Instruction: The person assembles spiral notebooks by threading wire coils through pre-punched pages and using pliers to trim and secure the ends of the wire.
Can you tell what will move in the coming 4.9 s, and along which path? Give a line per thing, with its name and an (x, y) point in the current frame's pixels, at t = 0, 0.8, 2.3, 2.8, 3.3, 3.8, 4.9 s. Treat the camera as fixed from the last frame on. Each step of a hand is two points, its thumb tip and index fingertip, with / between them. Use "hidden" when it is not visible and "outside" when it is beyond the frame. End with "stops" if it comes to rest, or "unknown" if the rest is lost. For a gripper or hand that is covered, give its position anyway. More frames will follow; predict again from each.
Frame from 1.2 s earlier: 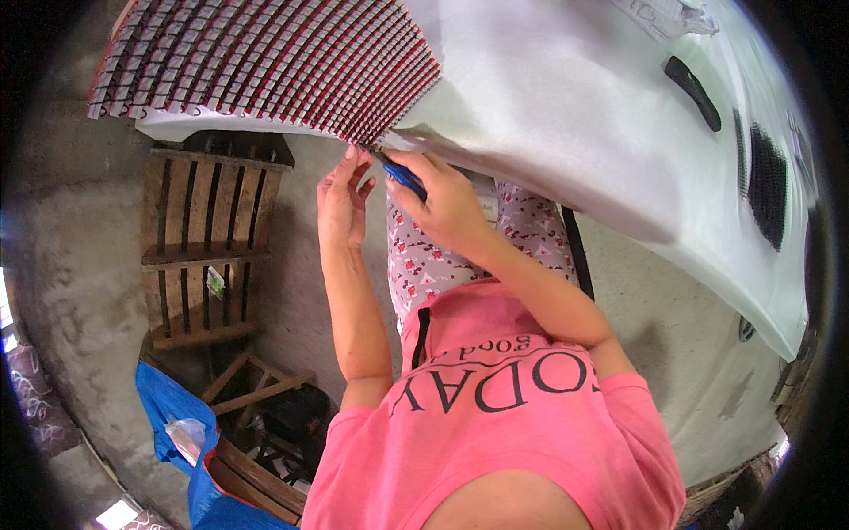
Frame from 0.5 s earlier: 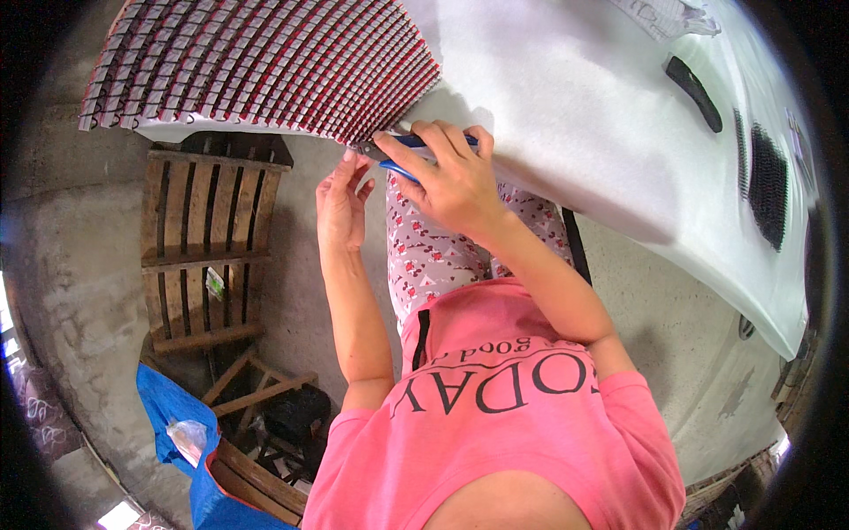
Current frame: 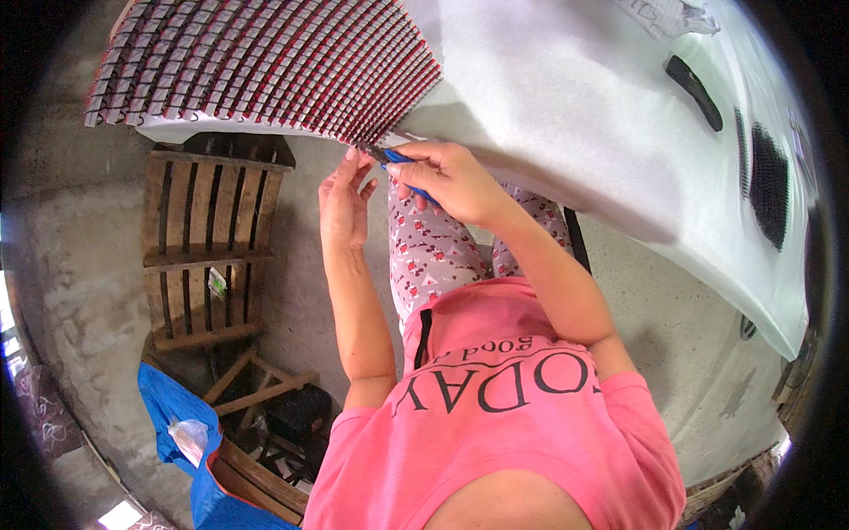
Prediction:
blue-handled cutting pliers: (397, 160) (389, 157) (389, 154) (392, 142) (390, 142) (389, 148) (388, 167)
right hand: (393, 181)/(379, 157) (389, 187)/(375, 156) (391, 179)/(378, 145) (393, 163)/(374, 124) (394, 165)/(371, 129) (389, 172)/(377, 129) (379, 177)/(369, 157)

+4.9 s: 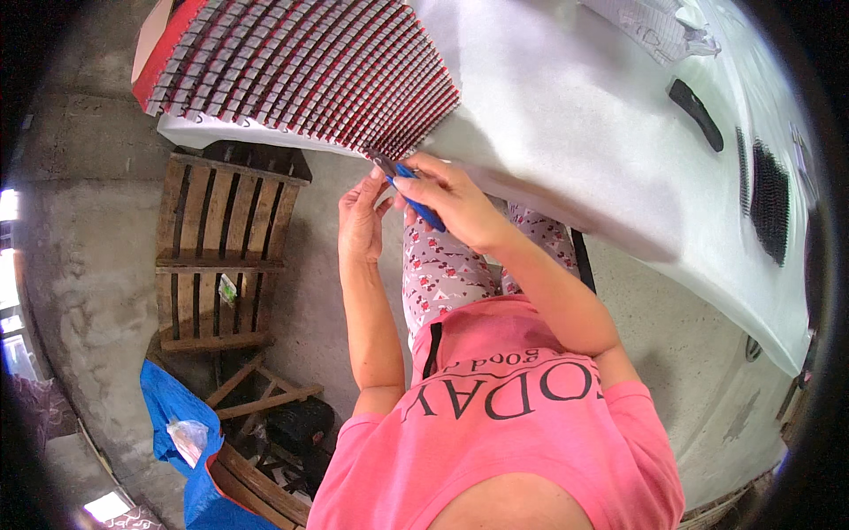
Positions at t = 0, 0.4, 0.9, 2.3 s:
blue-handled cutting pliers: (407, 184) (411, 169) (406, 160) (417, 155)
left hand: (373, 171)/(388, 173) (349, 178)/(358, 178) (150, 125)/(125, 73) (194, 57)/(156, 50)
right hand: (399, 193)/(389, 174) (408, 190)/(401, 147) (414, 178)/(390, 146) (417, 173)/(394, 139)

